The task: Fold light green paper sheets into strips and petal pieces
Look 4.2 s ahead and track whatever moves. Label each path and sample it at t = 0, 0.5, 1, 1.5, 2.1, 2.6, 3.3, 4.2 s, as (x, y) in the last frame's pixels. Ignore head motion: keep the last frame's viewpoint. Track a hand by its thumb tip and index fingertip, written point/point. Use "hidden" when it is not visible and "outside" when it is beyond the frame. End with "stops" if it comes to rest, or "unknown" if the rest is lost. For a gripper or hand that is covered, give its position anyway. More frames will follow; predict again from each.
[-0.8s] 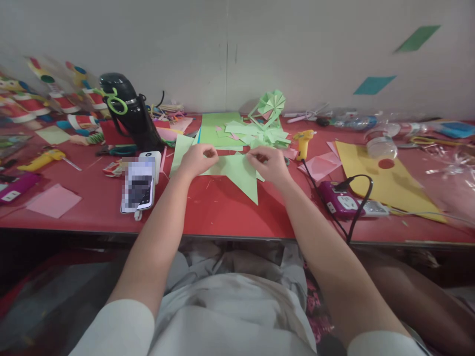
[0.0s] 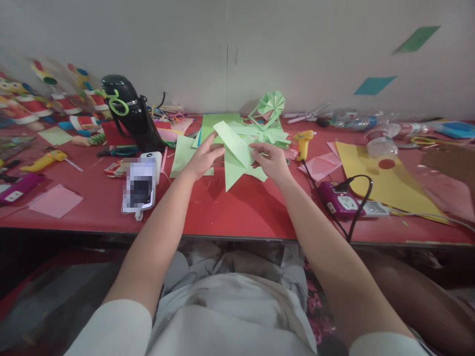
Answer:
light green paper sheet: (236, 158) (227, 161) (231, 167) (229, 178) (229, 183) stops
left hand: (225, 150)/(228, 132) (227, 158)/(233, 134) (226, 169)/(241, 146) (228, 163)/(228, 152) (228, 175)/(235, 166) (231, 171)/(236, 167) stops
right hand: (250, 150)/(249, 148) (241, 154)/(243, 156) (241, 159)/(243, 156) (243, 170)/(241, 162) (243, 166)/(249, 167) (247, 162)/(249, 166) (248, 167)/(250, 171) (249, 169)/(250, 172)

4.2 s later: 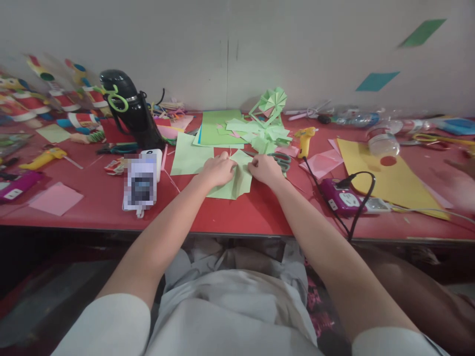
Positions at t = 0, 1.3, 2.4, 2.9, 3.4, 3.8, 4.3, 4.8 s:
light green paper sheet: (229, 182) (228, 181) (228, 178) (229, 175) (229, 174) (229, 173) stops
right hand: (250, 166)/(251, 169) (249, 164)/(253, 172) (251, 168)/(255, 172) (245, 163)/(254, 173) (245, 163)/(252, 172) (249, 168)/(253, 173) (243, 165)/(251, 175) (245, 171)/(252, 180)

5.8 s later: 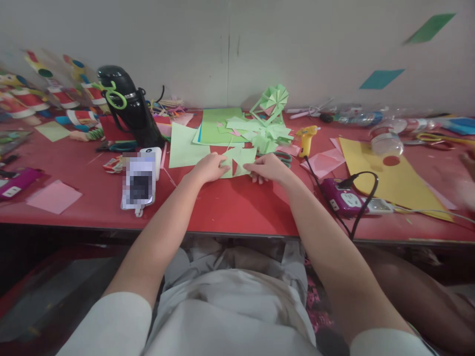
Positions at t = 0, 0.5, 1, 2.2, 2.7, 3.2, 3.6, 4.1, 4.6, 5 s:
light green paper sheet: (227, 166) (227, 164) (228, 162) (227, 157) (242, 165) (244, 164) (246, 163) (234, 153) (236, 154) (234, 174)
light green paper offcut strip: (244, 161) (245, 160) (252, 154) hidden (246, 134) stops
left hand: (229, 167)/(227, 164) (229, 171)/(226, 161) (232, 173)/(225, 167) (225, 140)/(226, 143) (229, 141)/(231, 139) (236, 159)/(237, 149) (237, 172)/(239, 148) (225, 154)/(226, 150) (220, 151)/(227, 147) (236, 165)/(236, 159)
right hand: (244, 166)/(253, 177) (245, 177)/(253, 182) (258, 160)/(261, 158) (243, 156)/(241, 150) (247, 151)/(251, 154) (249, 150)/(249, 150) (251, 152)/(253, 154) (246, 155)/(247, 149) (254, 151)/(254, 147) (250, 161)/(244, 156)

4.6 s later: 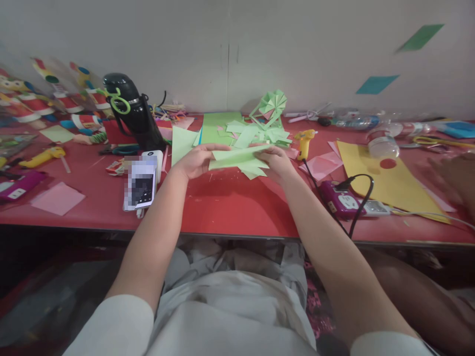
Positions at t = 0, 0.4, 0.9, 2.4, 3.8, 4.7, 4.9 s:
light green paper sheet: (236, 157) (233, 176) (235, 165) (232, 173) stops
left hand: (221, 154)/(227, 151) (236, 168)/(236, 162) (236, 170)/(239, 151) (242, 159)/(236, 153) (242, 158)/(233, 153) (235, 149)/(231, 153) (234, 147)/(229, 154)
right hand: (253, 154)/(253, 150) (249, 164)/(244, 159) (250, 143)/(251, 154) (239, 157)/(243, 163) (238, 156)/(242, 164) (244, 153)/(247, 159) (245, 153)/(247, 160)

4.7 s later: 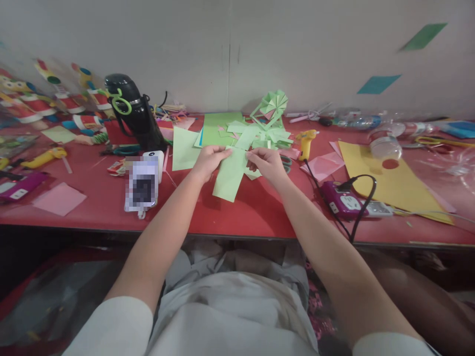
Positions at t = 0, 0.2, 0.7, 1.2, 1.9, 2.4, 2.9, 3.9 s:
light green paper sheet: (230, 174) (231, 174) (231, 176) (230, 176) (233, 176) (232, 174) (234, 175) (237, 167)

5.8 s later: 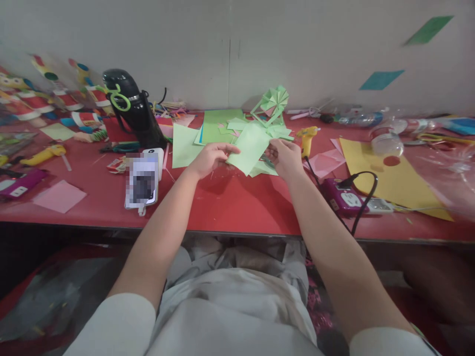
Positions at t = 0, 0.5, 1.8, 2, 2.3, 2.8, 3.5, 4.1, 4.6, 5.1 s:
light green paper sheet: (249, 147) (236, 145) (234, 176) (233, 175) (235, 173) (231, 175) (233, 162) (233, 170) (234, 176) (233, 184)
left hand: (231, 157)/(238, 153) (227, 134)/(225, 140) (234, 150)/(231, 152) (235, 149)/(230, 150) (237, 151)/(232, 154) (232, 146)/(227, 151) (240, 158)/(234, 149) (235, 151)/(228, 151) (241, 158)/(234, 157) (243, 162)/(240, 164)
right hand: (268, 139)/(272, 144) (259, 149)/(256, 149) (242, 158)/(246, 162) (242, 158)/(246, 162) (244, 155)/(249, 160) (241, 158)/(246, 163) (243, 154)/(245, 157) (240, 166)/(245, 171) (244, 154)/(245, 157) (243, 162)/(246, 164)

